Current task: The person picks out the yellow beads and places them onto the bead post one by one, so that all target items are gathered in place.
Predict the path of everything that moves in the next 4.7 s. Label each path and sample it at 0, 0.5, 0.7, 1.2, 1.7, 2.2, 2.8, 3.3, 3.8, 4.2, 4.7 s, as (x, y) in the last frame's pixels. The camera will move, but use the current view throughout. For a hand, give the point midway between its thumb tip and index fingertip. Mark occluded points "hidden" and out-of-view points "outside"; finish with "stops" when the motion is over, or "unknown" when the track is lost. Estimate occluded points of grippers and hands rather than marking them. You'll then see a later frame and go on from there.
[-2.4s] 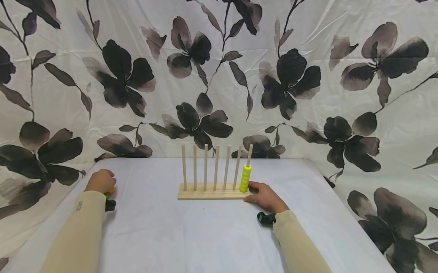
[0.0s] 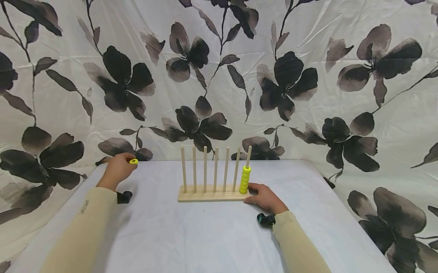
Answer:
yellow bead: (134, 162) (147, 155) (151, 153) (162, 149) (173, 143) (187, 139) (204, 139) (217, 140) (226, 140) (235, 141) (245, 142)
left hand: (131, 161) (144, 155) (148, 153) (159, 149) (170, 143) (183, 139) (199, 139) (212, 140) (221, 140) (231, 140) (241, 142)

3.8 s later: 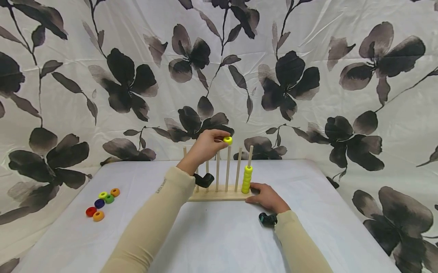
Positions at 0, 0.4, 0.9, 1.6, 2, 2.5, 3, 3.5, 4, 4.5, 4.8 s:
yellow bead: (228, 140) (237, 141) (247, 142) (252, 145) (250, 164) stops
left hand: (223, 140) (232, 140) (242, 142) (247, 145) (245, 144) (237, 142) (219, 142) (195, 142) (171, 145) (156, 154) (146, 159)

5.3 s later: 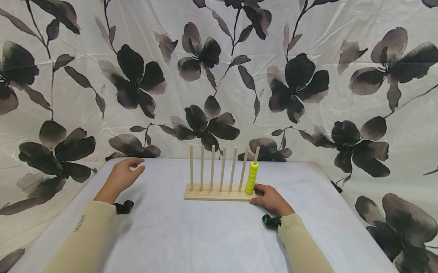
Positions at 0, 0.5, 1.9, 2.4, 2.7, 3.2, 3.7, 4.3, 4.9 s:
yellow bead: (109, 190) (109, 190) (109, 190) (109, 190) (111, 188) (113, 188) (114, 187) (114, 190) (117, 179)
left hand: (140, 163) (129, 170) (108, 185) (106, 188) (105, 188) (106, 183) (108, 188) (109, 189) (114, 179)

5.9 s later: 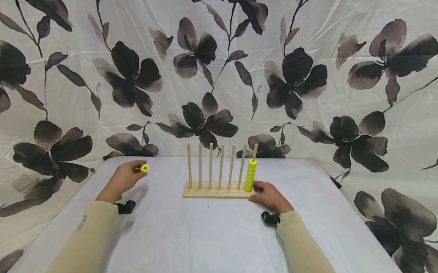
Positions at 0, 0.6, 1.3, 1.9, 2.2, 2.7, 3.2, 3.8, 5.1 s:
yellow bead: (144, 168) (154, 168) (168, 166) (181, 163) (190, 160) (211, 154) (229, 149) (244, 144) (256, 141)
left hand: (142, 167) (152, 168) (165, 165) (177, 162) (185, 160) (206, 154) (224, 149) (238, 143) (250, 140)

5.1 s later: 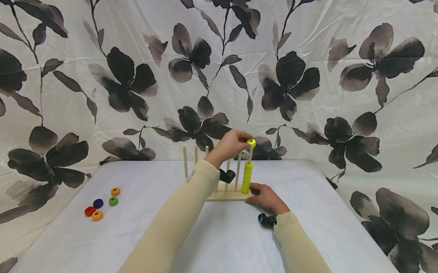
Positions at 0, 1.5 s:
yellow bead: (251, 143) (249, 160)
left hand: (245, 142) (228, 142)

